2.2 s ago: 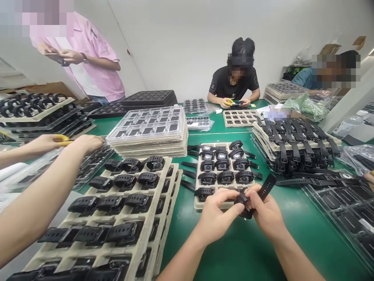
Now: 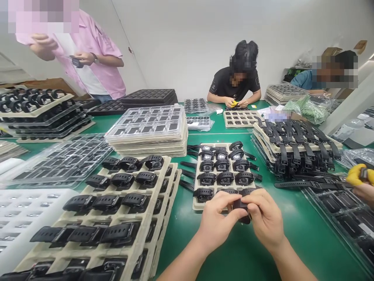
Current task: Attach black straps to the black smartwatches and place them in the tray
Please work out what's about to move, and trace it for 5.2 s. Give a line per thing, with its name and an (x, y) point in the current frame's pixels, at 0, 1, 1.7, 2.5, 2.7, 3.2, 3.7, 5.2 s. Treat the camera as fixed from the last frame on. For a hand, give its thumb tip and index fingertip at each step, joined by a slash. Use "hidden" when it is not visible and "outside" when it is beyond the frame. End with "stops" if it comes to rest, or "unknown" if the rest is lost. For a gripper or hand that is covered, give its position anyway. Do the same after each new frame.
left hand: (245, 211)/(246, 201) (240, 202)/(242, 192) (236, 207)/(242, 208) (236, 213)/(237, 220) (239, 212)/(237, 224) (238, 212)/(238, 223) (235, 209)/(238, 220) (237, 196)/(241, 200)
right hand: (249, 204)/(241, 202) (242, 204)/(232, 193) (236, 201)/(241, 201) (219, 139)/(221, 138) (213, 144)/(214, 142) (206, 148)/(208, 143) (196, 139)/(197, 132) (264, 235)/(251, 225)

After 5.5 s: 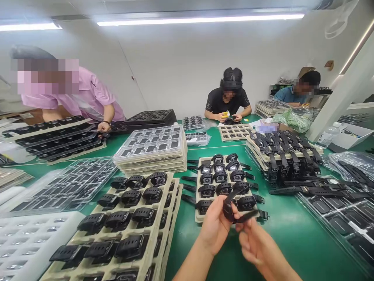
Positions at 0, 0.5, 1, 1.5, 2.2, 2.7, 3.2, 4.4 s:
black smartwatch with strap: (230, 212) (238, 204) (232, 209) (228, 211) (231, 214) (231, 232) (242, 231) (238, 204)
left hand: (225, 197)/(231, 204) (231, 204)/(232, 205) (234, 209)/(235, 204) (221, 197)/(222, 190) (235, 206)/(237, 199) (234, 200)/(234, 215) (246, 211)/(254, 225) (231, 211)/(237, 202)
right hand: (246, 222)/(235, 229) (238, 184)/(246, 201) (236, 194)/(244, 212) (247, 191)/(230, 203) (237, 194)/(229, 197) (233, 194)/(232, 206) (247, 177)/(247, 186) (237, 193)/(230, 199)

